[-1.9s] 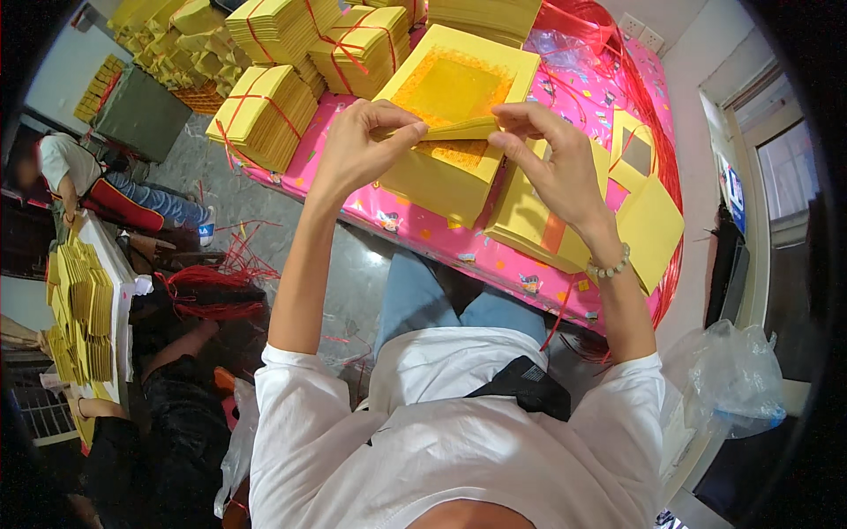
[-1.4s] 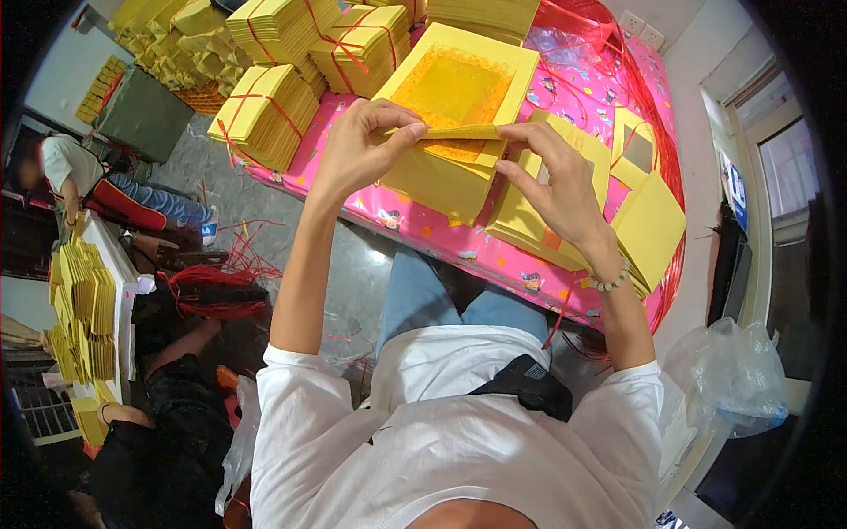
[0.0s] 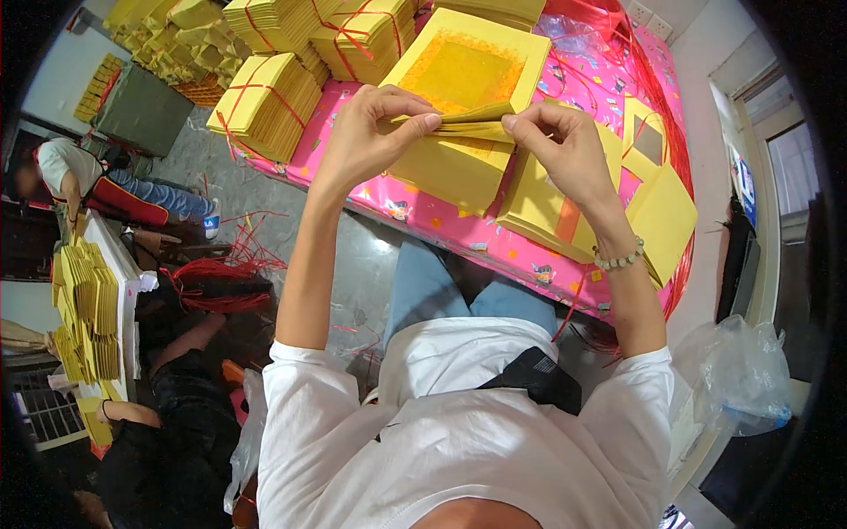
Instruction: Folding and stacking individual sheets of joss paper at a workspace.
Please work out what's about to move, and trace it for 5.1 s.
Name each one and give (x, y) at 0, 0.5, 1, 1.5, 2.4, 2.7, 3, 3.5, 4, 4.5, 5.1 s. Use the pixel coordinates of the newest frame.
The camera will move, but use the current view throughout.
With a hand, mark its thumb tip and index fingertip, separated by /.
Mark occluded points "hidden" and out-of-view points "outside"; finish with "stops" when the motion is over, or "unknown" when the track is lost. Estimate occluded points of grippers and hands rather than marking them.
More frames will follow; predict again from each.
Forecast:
bunch of yellow gold-foil joss paper sheets: (466, 74) (464, 75) (463, 74) (463, 73) (466, 70) (465, 73) (460, 71) (459, 70) (476, 62) (484, 63) (480, 52)
left hand: (437, 124)/(428, 117) (432, 109)/(420, 109) (426, 101)/(415, 105) (425, 97)/(417, 101) (416, 98)/(410, 100) (412, 110)/(413, 109) (412, 116)/(414, 113) (416, 119)/(421, 115) (450, 75)/(427, 98) (460, 48)/(441, 100) (468, 66)/(453, 73)
right hand: (509, 123)/(510, 135) (502, 162)/(523, 143) (505, 136)/(511, 142) (498, 97)/(504, 98) (510, 205)/(514, 206) (527, 203)/(527, 201) (523, 166)/(517, 140) (511, 171)/(504, 145) (484, 107)/(514, 87) (480, 102)/(521, 61) (463, 127)/(491, 66)

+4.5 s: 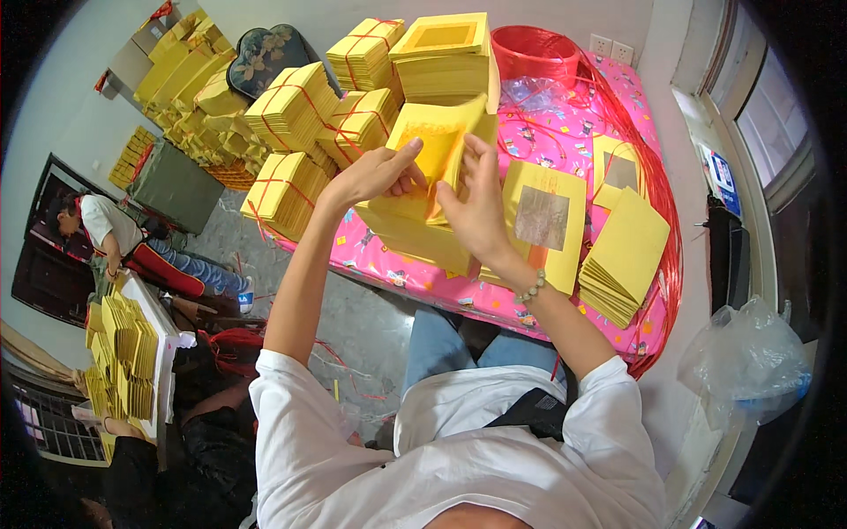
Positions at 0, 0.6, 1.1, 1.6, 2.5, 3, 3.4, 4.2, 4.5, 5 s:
bunch of yellow gold-foil joss paper sheets: (441, 148) (433, 141) (427, 154) (424, 155) (413, 155) (411, 153) (410, 153) (423, 129) (463, 127) (552, 199)
left hand: (420, 140)/(419, 183) (427, 154)/(422, 160) (412, 150)/(419, 165) (404, 142)/(419, 152) (402, 136)/(408, 149) (397, 136)/(405, 146) (397, 137)/(405, 150) (387, 131)/(380, 121) (414, 126)/(410, 105) (510, 210)/(503, 193)
right hand: (440, 182)/(467, 140) (422, 205)/(443, 151) (477, 185)/(485, 147) (456, 205)/(452, 188) (459, 211)/(453, 195) (458, 210)/(462, 192) (483, 171)/(489, 150) (458, 134)/(462, 128) (518, 139)/(515, 122) (592, 204)/(587, 189)

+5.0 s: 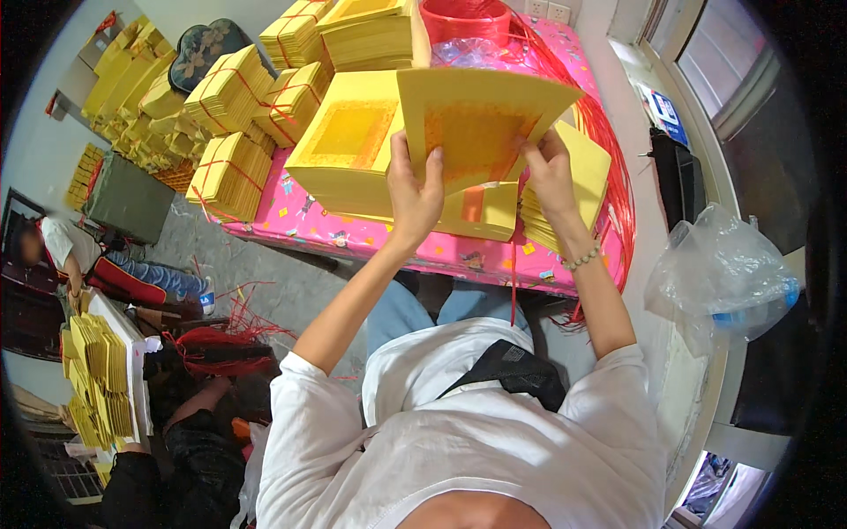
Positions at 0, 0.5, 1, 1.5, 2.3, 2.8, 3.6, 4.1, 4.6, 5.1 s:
bunch of yellow gold-foil joss paper sheets: (479, 135) (475, 139) (447, 195) (444, 241) (459, 218) (471, 171) (481, 176) (486, 183) (484, 204) (470, 250)
left hand: (436, 149)/(427, 134) (433, 159)/(424, 138) (410, 199)/(411, 172) (407, 251)/(409, 222) (441, 237)/(438, 193) (462, 182)/(456, 153) (475, 173)/(470, 150) (487, 172)/(487, 161) (473, 199)/(462, 167) (457, 247)/(450, 213)
right hand: (521, 137)/(515, 124) (512, 141)/(508, 123) (501, 179)/(489, 150) (493, 255)/(483, 224) (489, 235)/(489, 181) (482, 173)/(484, 113) (502, 175)/(493, 160) (511, 177)/(498, 168) (507, 201)/(501, 181) (503, 201)/(494, 199)

